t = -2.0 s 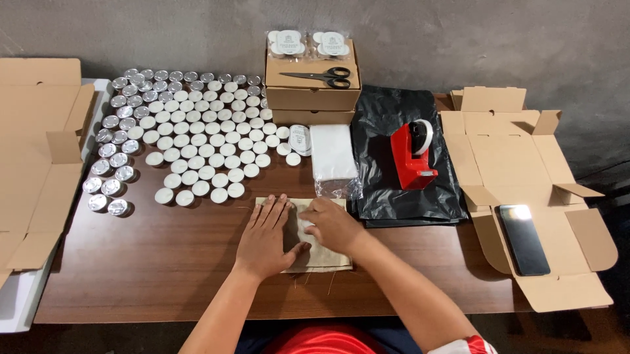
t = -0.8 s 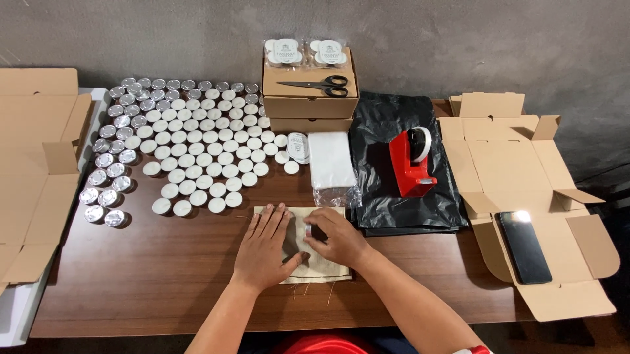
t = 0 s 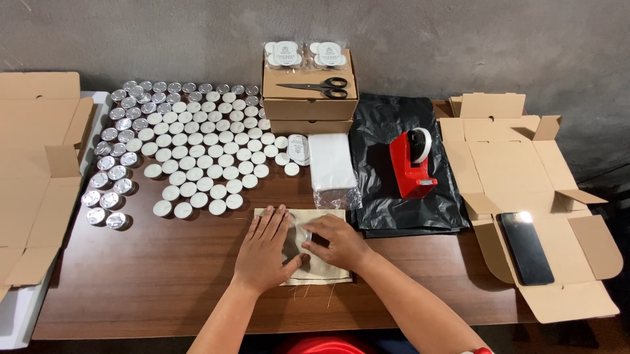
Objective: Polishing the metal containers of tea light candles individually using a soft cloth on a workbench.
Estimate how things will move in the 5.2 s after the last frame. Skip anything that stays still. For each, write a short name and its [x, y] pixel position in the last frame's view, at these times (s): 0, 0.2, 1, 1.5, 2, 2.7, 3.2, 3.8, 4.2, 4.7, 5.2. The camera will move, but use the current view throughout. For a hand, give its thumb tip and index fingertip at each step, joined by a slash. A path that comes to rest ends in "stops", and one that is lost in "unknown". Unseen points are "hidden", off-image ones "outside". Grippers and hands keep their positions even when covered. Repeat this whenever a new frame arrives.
right hand: [303, 243]/[302, 228] [307, 228]/[305, 219] [304, 254]/[303, 233] [303, 246]/[300, 226] [303, 241]/[302, 220] [304, 250]/[302, 230] [302, 248]/[300, 229] [303, 250]/[301, 233] [302, 233]/[303, 217] [299, 237]/[302, 215] [303, 230]/[303, 219]

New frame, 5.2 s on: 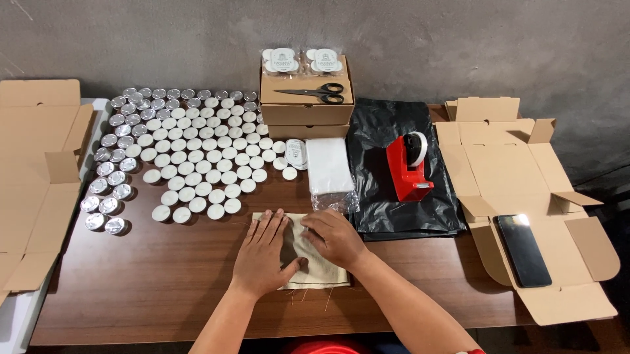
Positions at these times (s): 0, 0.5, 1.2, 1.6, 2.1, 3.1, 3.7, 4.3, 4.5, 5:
white tea light in metal cup: [306, 229] [308, 230] [307, 232] [310, 229] [306, 234] [309, 241] [308, 236] [308, 230] [305, 224] [305, 223]
right hand: [302, 233]/[302, 222] [305, 235]/[303, 227] [301, 243]/[302, 223] [306, 234]/[306, 229] [302, 243]/[302, 221] [303, 252]/[302, 233] [303, 246]/[300, 224] [305, 238]/[305, 223] [301, 233]/[303, 214] [303, 230]/[306, 218]

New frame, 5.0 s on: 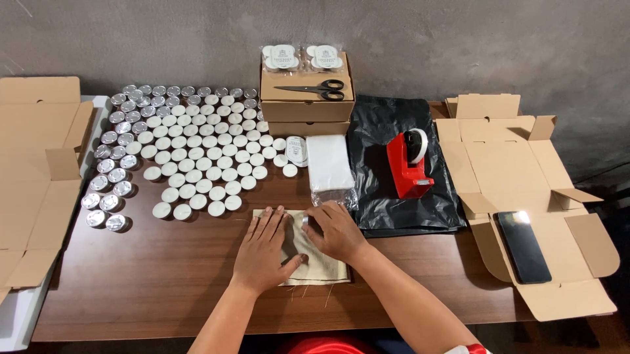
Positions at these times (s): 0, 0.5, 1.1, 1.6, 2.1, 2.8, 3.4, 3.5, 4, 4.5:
white tea light in metal cup: [305, 220] [308, 227] [307, 226] [308, 231] [309, 237] [308, 236] [311, 234] [310, 225] [309, 230] [311, 238]
right hand: [304, 226]/[307, 215] [305, 231]/[300, 221] [303, 230]/[302, 220] [302, 241]/[304, 218] [305, 247]/[302, 229] [304, 246]/[306, 229] [305, 244]/[303, 225] [304, 232]/[306, 219] [304, 239]/[305, 218] [306, 246]/[306, 230]

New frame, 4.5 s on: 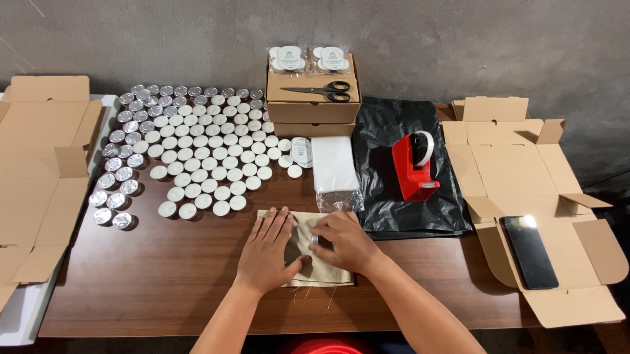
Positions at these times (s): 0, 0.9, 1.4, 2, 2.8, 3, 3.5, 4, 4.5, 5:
white tea light in metal cup: [315, 240] [313, 226] [315, 226] [311, 224] [308, 241] [315, 228] [311, 247] [309, 233] [307, 230] [327, 232]
right hand: [310, 248]/[310, 232] [305, 237]/[310, 215] [309, 224]/[310, 218] [304, 231]/[307, 214] [304, 247]/[303, 234] [310, 227]/[307, 213] [309, 253]/[305, 238] [299, 243]/[310, 223] [298, 241]/[316, 227] [340, 220]/[319, 227]

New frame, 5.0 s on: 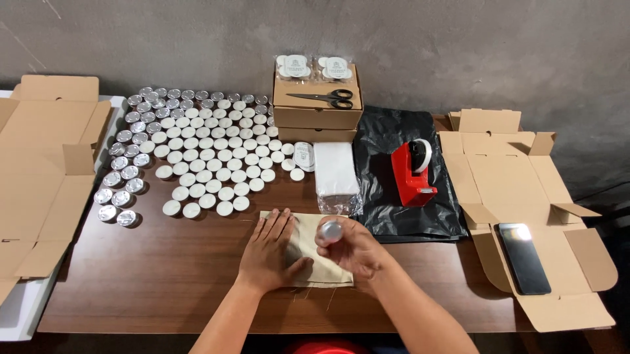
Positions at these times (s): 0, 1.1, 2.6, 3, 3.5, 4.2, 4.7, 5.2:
white tea light in metal cup: [331, 231] [456, 246] stops
white tea light in metal cup: [241, 204] [241, 204] [245, 211] [271, 220] [316, 249] [314, 245] stops
left hand: [310, 260]/[292, 216] [308, 263]/[292, 219] [248, 218]/[248, 209] [279, 230]/[274, 212] [320, 269]/[298, 224] [319, 272]/[298, 228] stops
right hand: [342, 221]/[321, 228] [454, 255]/[452, 249] [371, 272]/[369, 258] [371, 273]/[369, 258] [363, 270]/[361, 253] [312, 258]/[318, 245] [307, 255]/[318, 245] [315, 248]/[313, 233]

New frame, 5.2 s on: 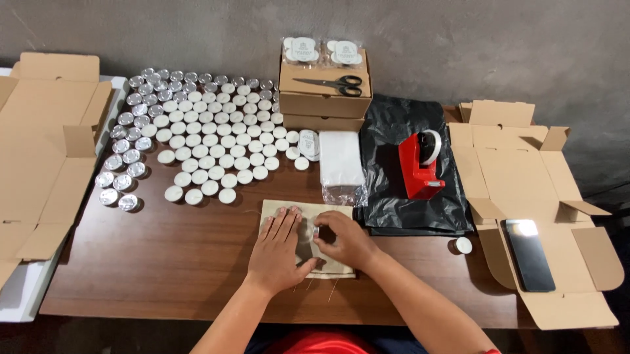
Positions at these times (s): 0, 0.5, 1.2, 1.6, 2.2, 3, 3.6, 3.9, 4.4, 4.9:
white tea light in metal cup: [316, 233] [320, 230] [316, 226] [315, 231] [314, 232] [315, 226] [314, 227] [312, 242] [312, 246] [314, 228]
right hand: [316, 239]/[314, 224] [319, 235]/[316, 220] [315, 234]/[312, 217] [315, 235]/[310, 223] [316, 239]/[308, 224] [315, 234]/[312, 217] [309, 236]/[312, 216] [309, 252]/[305, 235] [309, 256]/[305, 238] [310, 237]/[311, 218]

